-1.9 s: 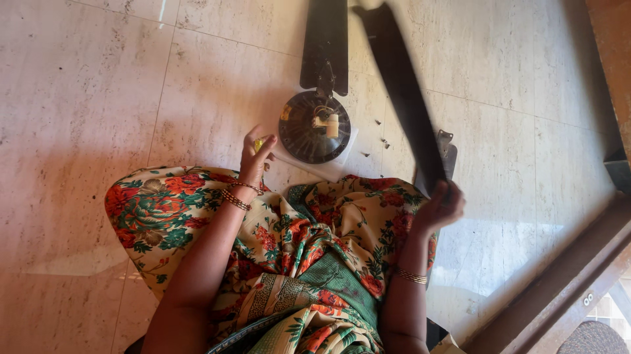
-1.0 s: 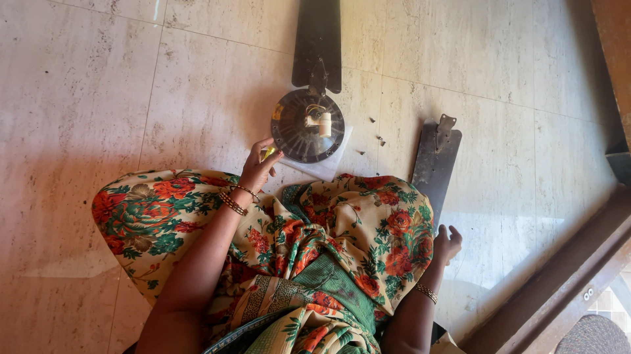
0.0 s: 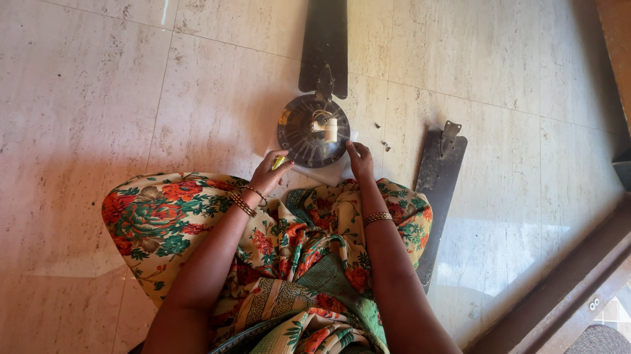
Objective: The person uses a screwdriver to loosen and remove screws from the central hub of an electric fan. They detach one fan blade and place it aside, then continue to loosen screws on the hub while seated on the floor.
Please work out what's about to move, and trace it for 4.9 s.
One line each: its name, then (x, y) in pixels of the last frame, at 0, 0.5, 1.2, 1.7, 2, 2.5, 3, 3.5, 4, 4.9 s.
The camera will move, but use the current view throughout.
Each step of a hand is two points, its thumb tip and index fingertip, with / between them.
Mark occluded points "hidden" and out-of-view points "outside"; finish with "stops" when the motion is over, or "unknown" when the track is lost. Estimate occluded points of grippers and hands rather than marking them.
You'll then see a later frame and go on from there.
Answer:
black fan hub with one attached blade: (314, 131) (314, 134) (315, 135) (314, 141) (311, 145) (308, 147) (309, 142) stops
yellow-handled screwdriver: (279, 162) (279, 164) (280, 163) (279, 162) (277, 160) (269, 151) (300, 171) (329, 169) (377, 157) (372, 153)
translucent white plastic box: (315, 156) (316, 159) (317, 161) (306, 162) (306, 164) (301, 165) (302, 160) stops
left hand: (292, 163)/(287, 154) (293, 165)/(288, 157) (291, 164)/(287, 155) (291, 162)/(287, 153) (284, 159)/(285, 151) (271, 156)/(272, 139) (302, 176)/(298, 152) (304, 178)/(305, 170) (302, 174)/(302, 172) (300, 178)/(300, 176)
right hand: (348, 142)/(350, 144) (345, 125)/(350, 134) (347, 114)/(346, 120) (350, 139)/(349, 147) (340, 159)/(338, 163) (332, 171)/(329, 175) (322, 181)/(327, 178) (343, 162)/(339, 161) (377, 155)/(374, 152) (365, 151)/(366, 148)

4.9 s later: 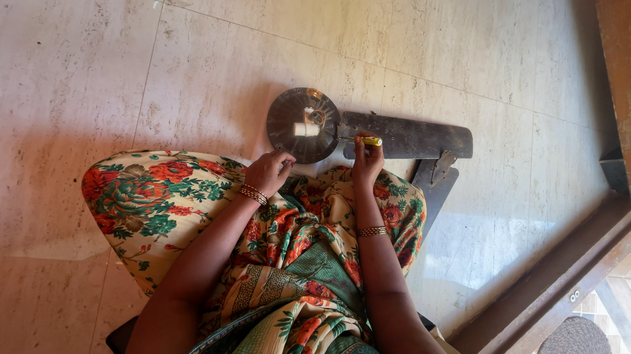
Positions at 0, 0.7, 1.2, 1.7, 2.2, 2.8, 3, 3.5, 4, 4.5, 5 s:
yellow-handled screwdriver: (366, 141) (356, 125) (358, 127) (352, 130) stops
right hand: (358, 139)/(360, 135) (353, 126)/(368, 103) (363, 124)/(373, 106) (354, 125)/(361, 112) (354, 125)/(357, 110) (360, 127)/(361, 113) (358, 131)/(358, 117) (355, 127)/(358, 124) (359, 125)/(364, 126) (360, 127)/(363, 125) (363, 127)/(365, 119)

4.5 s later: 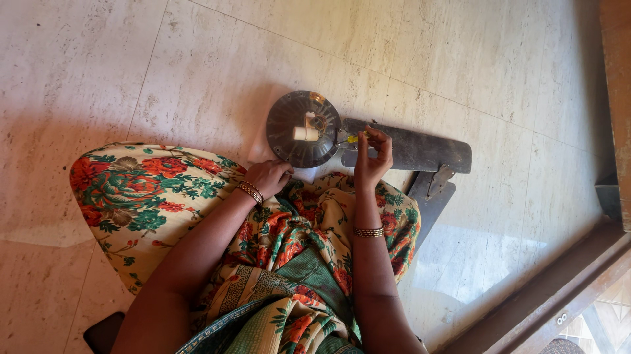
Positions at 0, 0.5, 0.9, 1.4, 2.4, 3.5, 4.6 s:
yellow-handled screwdriver: (354, 139) (356, 137) (363, 138) (376, 146) (347, 141) (341, 141) (340, 142)
right hand: (364, 135)/(367, 133) (366, 135)/(369, 127) (360, 136)/(377, 121) (370, 135)/(375, 130) (338, 139)/(344, 138) (338, 142)/(338, 136) (338, 145)/(337, 137)

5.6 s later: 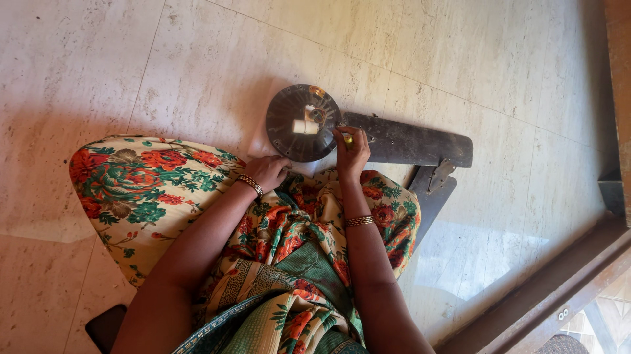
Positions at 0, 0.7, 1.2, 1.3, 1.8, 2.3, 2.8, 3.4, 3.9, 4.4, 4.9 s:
yellow-handled screwdriver: (348, 139) (345, 140) (337, 136) (344, 136) (332, 144) (365, 137) (358, 129) (359, 131) (358, 132) (358, 137) (365, 158)
right hand: (337, 132)/(342, 132) (331, 134)/(336, 132) (326, 136)/(332, 135) (330, 132)/(335, 133) (320, 148)/(329, 147) (357, 134)/(363, 130) (363, 129)/(365, 127) (364, 130)/(364, 129) (366, 135)/(365, 129) (356, 130)/(355, 124) (341, 124)/(347, 128)

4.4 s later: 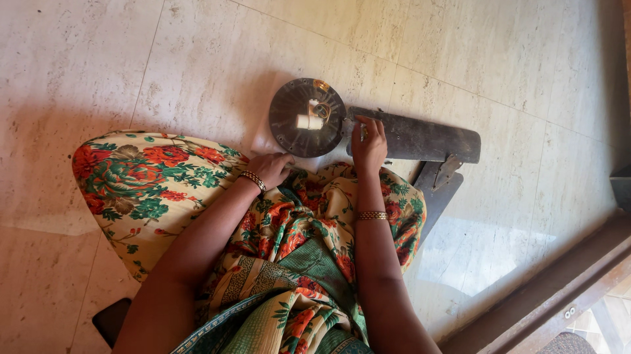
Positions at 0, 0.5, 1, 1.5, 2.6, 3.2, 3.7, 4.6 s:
yellow-handled screwdriver: (363, 132) (369, 153) (367, 159) (367, 159) (355, 126) stops
right hand: (361, 125)/(360, 119) (346, 119)/(351, 122) (347, 120)/(348, 119) (347, 119)/(350, 121) (351, 121)/(350, 117) (349, 125)/(347, 115) stops

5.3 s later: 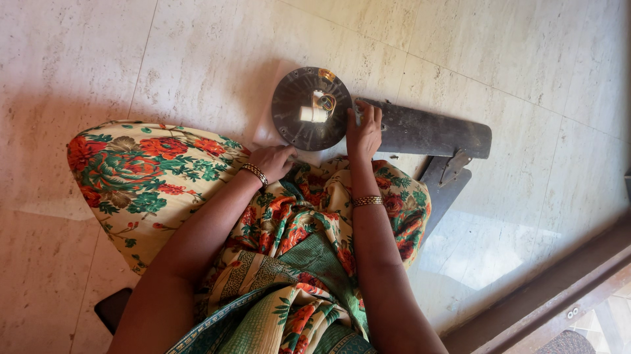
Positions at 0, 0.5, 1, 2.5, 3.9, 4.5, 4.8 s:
yellow-handled screwdriver: (359, 117) (356, 117) (357, 119) (364, 121) (345, 125) (368, 137) (380, 134)
right hand: (350, 111)/(357, 106) (350, 113)/(354, 108) (351, 111)/(352, 109) (357, 108)/(359, 106) (338, 122)/(338, 118) (362, 139)/(358, 132) (383, 136)/(378, 130)

